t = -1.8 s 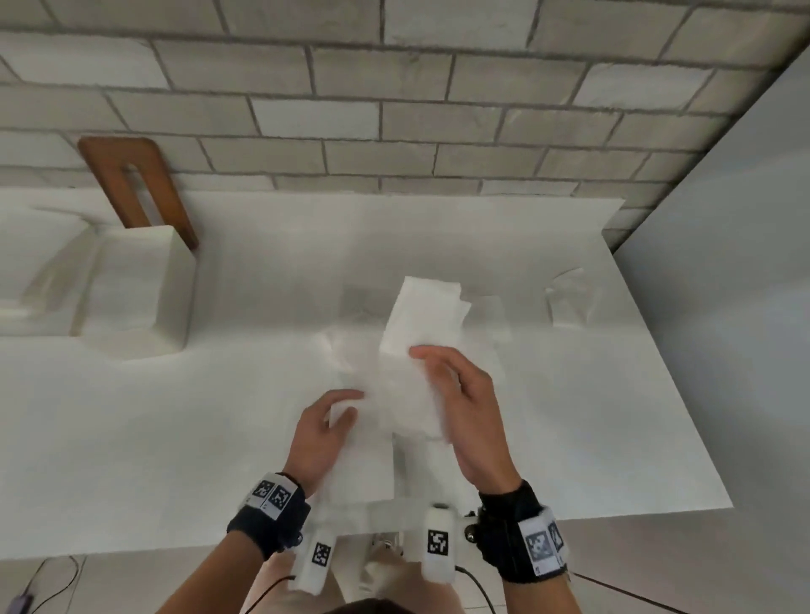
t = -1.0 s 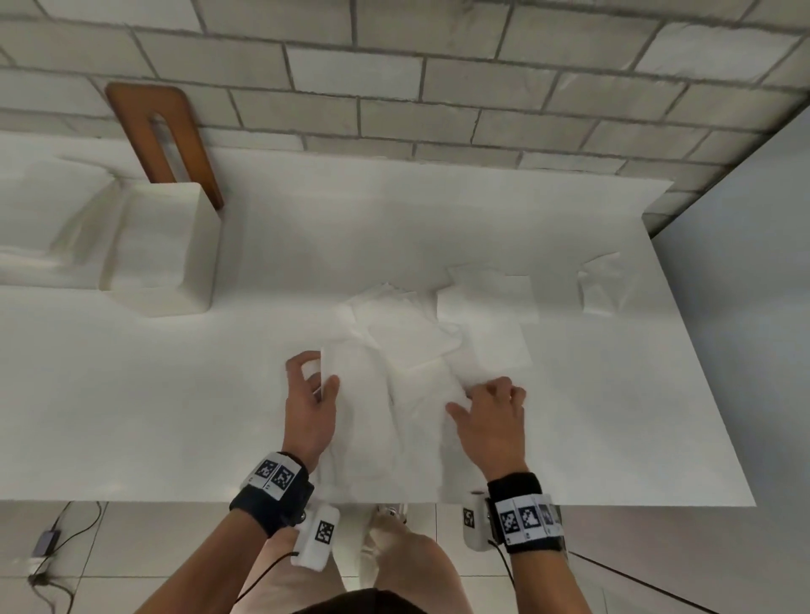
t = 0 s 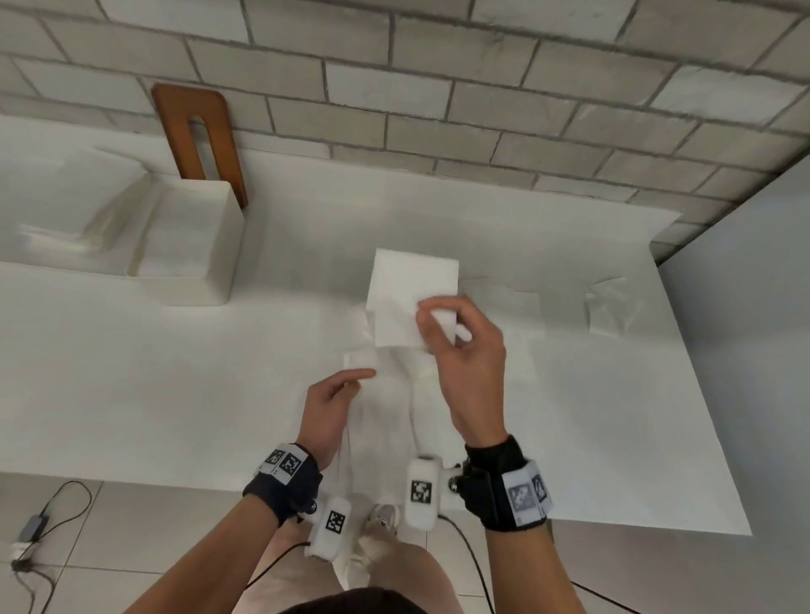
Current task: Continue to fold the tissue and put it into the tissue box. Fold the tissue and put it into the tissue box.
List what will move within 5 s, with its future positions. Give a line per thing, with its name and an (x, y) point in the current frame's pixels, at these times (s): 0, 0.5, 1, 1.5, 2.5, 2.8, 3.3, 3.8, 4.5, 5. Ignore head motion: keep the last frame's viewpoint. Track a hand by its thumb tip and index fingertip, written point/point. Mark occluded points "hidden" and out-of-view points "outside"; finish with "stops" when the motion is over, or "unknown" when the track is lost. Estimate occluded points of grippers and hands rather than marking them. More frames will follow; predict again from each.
stack of folded white tissues: (377, 418) (376, 420) (377, 425) (366, 381) (438, 321) (427, 323) (385, 318) (254, 288) (134, 191) (166, 215)
single white tissue: (413, 301) (386, 418) (385, 405) (378, 404) hidden hidden hidden hidden hidden hidden
crumpled white tissue: (613, 306) (613, 306) (613, 306) (613, 306) (617, 290) (616, 298) (438, 269) (265, 289) hidden hidden
left hand: (352, 388)/(372, 377) (362, 376)/(377, 372) (371, 400)/(368, 368) (315, 332)/(358, 345) (426, 300)/(404, 268) (408, 304)/(385, 268) (360, 289)/(373, 285) (208, 249)/(238, 243) (122, 174)/(127, 171) (146, 170)/(154, 157)
right hand: (426, 317)/(423, 313) (395, 419)/(400, 413) (434, 366)/(422, 365) (404, 394)/(417, 382) (576, 307)/(601, 299) (626, 321)/(632, 321) (488, 245)/(497, 243) (289, 289)/(272, 271) (147, 212)/(158, 198) (188, 250)/(185, 236)

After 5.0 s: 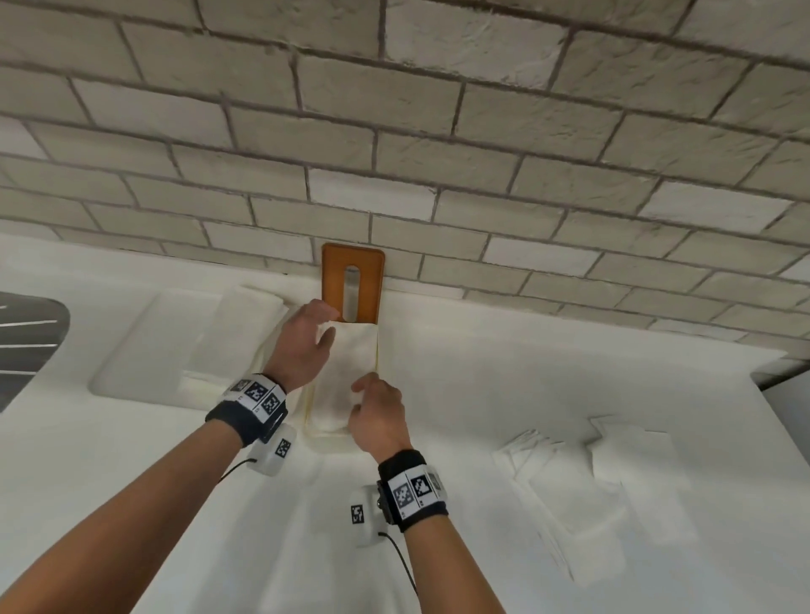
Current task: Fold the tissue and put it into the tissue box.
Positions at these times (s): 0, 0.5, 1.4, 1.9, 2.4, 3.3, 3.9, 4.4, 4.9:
pile of white tissues: (563, 498) (563, 498) (528, 488) (538, 501) (525, 499) (530, 507) (547, 505) (546, 489) (518, 467)
left hand: (327, 330)/(335, 317) (359, 436)/(372, 360) (544, 491)/(540, 480) (573, 504)/(547, 457) (563, 485)/(564, 471) (577, 513)/(577, 504) (588, 492)/(586, 486) (612, 496)/(599, 489) (573, 498)/(526, 457)
right hand: (363, 408)/(355, 391) (398, 411)/(396, 401) (586, 496)/(594, 493) (672, 532)/(655, 522) (594, 505)/(599, 491) (587, 538)/(594, 509) (617, 523)/(626, 519) (613, 500)/(621, 481) (569, 479)/(548, 425)

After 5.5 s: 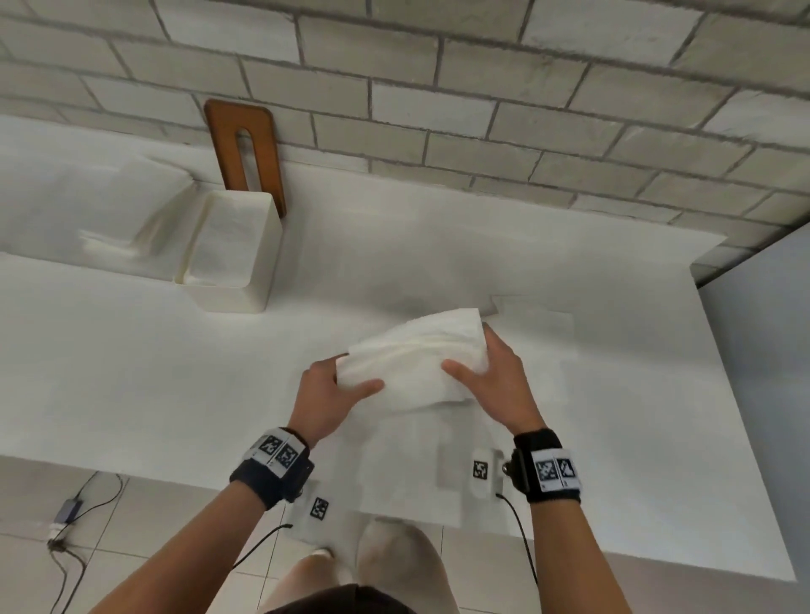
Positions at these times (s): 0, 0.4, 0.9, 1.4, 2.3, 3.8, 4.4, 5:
pile of white tissues: (413, 360) (384, 432) (383, 451) (386, 445) (385, 431) (218, 231) (230, 227) (225, 235)
left hand: (382, 382)/(371, 366) (346, 440)/(327, 418) (350, 453)/(334, 422) (366, 457)/(357, 427) (380, 432)/(390, 414) (194, 253)/(191, 225) (243, 242)/(256, 214) (249, 225)/(255, 199)
right hand: (444, 360)/(457, 329) (427, 454)/(457, 432) (408, 459)/(466, 432) (418, 465)/(445, 430) (377, 456)/(385, 426) (230, 257)/(231, 243) (169, 296)/(187, 279) (225, 281)/(218, 275)

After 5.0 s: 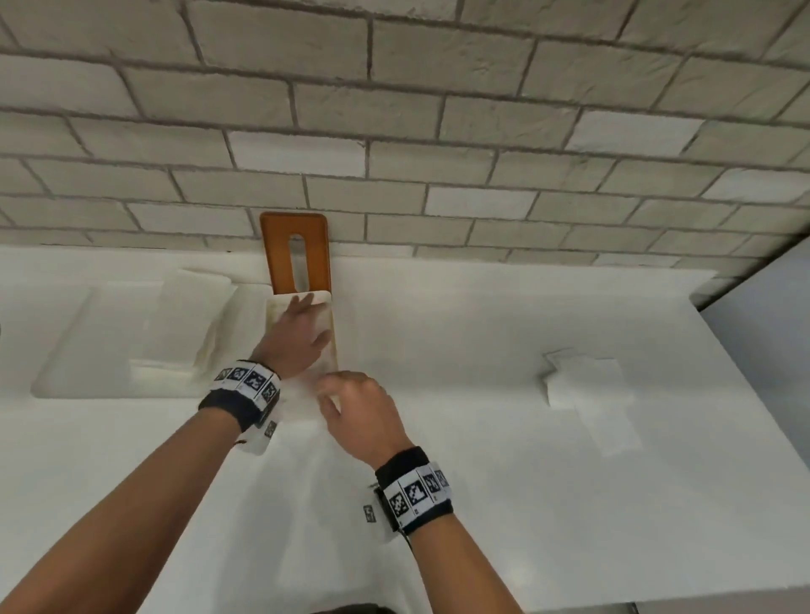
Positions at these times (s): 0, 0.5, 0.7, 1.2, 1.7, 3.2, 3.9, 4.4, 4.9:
loose white tissue sheets: (592, 395) (583, 389) (574, 384) (564, 437) (512, 421) (490, 446) (481, 451) (490, 456) (491, 517)
left hand: (329, 331)/(325, 303) (490, 417)/(490, 413) (540, 421)/(530, 414) (555, 427)/(544, 399) (483, 413)/(476, 392) (441, 435)/(450, 418) (470, 434)/(449, 458) (474, 457)/(469, 425) (471, 537)/(467, 518)
right hand: (328, 397)/(317, 390) (610, 390)/(616, 379) (593, 401)/(597, 375) (608, 451)/(610, 432) (597, 446)/(592, 439) (557, 424)/(576, 421) (531, 437)/(519, 417) (537, 459)/(540, 449) (549, 545)/(576, 509)

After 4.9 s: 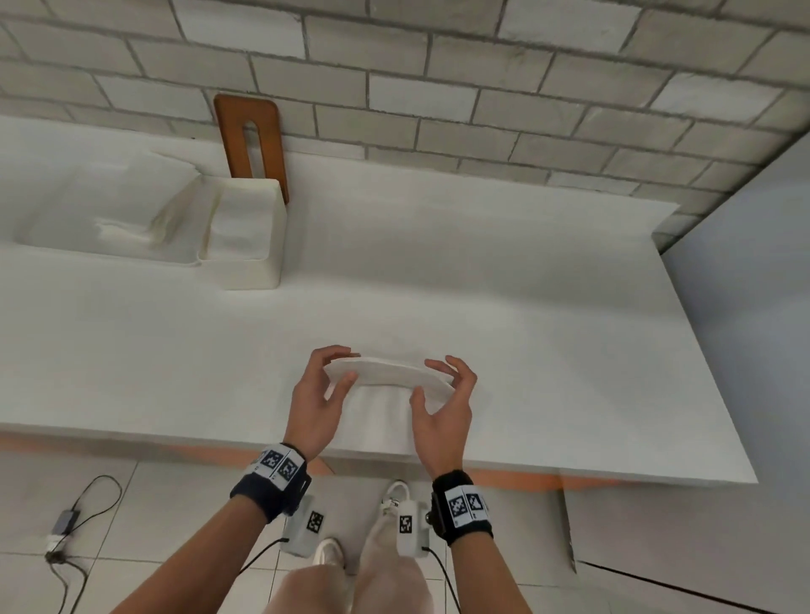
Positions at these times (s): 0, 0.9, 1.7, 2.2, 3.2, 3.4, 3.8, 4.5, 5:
loose white tissue sheets: (386, 376) (337, 324) (182, 171) (174, 160) (185, 165) (191, 168) (180, 169) (122, 154) (122, 154)
thick stack of folded tissues: (148, 195) (148, 195) (148, 195) (148, 195) (148, 195) (148, 195) (148, 195) (143, 185) (105, 158)
left hand: (351, 374)/(349, 357) (300, 299)/(320, 295) (223, 190)/(234, 188) (223, 184)/(235, 177) (229, 241)/(254, 194) (233, 244)/(262, 193) (243, 209)/(254, 196) (139, 189)/(134, 189) (73, 137)/(73, 150)
right hand: (421, 390)/(446, 360) (384, 367)/(358, 360) (239, 243)/(240, 232) (235, 237)/(242, 229) (218, 278)/(194, 270) (215, 298)/(197, 282) (216, 268)/(197, 259) (148, 217)/(180, 232) (103, 158)/(104, 162)

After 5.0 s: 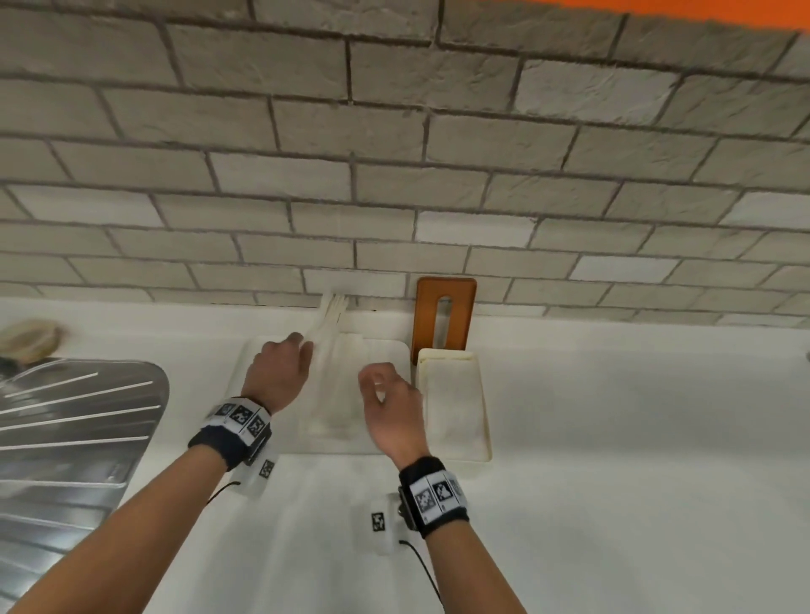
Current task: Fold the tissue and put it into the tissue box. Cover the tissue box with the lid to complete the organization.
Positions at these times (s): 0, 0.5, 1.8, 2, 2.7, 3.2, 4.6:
thick stack of folded tissues: (321, 354) (386, 392) (453, 396) (449, 404) (453, 400) (450, 389) hidden
thin stack of folded tissues: (344, 395) (344, 395) (344, 395) (344, 395) (344, 395) (350, 375) (454, 349)
left hand: (308, 344)/(298, 353) (364, 359)/(363, 360) (439, 371)/(453, 352) (458, 382)/(473, 373) (450, 390)/(463, 377) (385, 386)/(386, 376) (444, 327)/(437, 278)
right hand: (367, 376)/(360, 375) (404, 386)/(411, 368) (477, 419)/(475, 391) (472, 412)/(470, 390) (423, 462)/(435, 424) (436, 423)/(435, 399) (461, 380)/(471, 360)

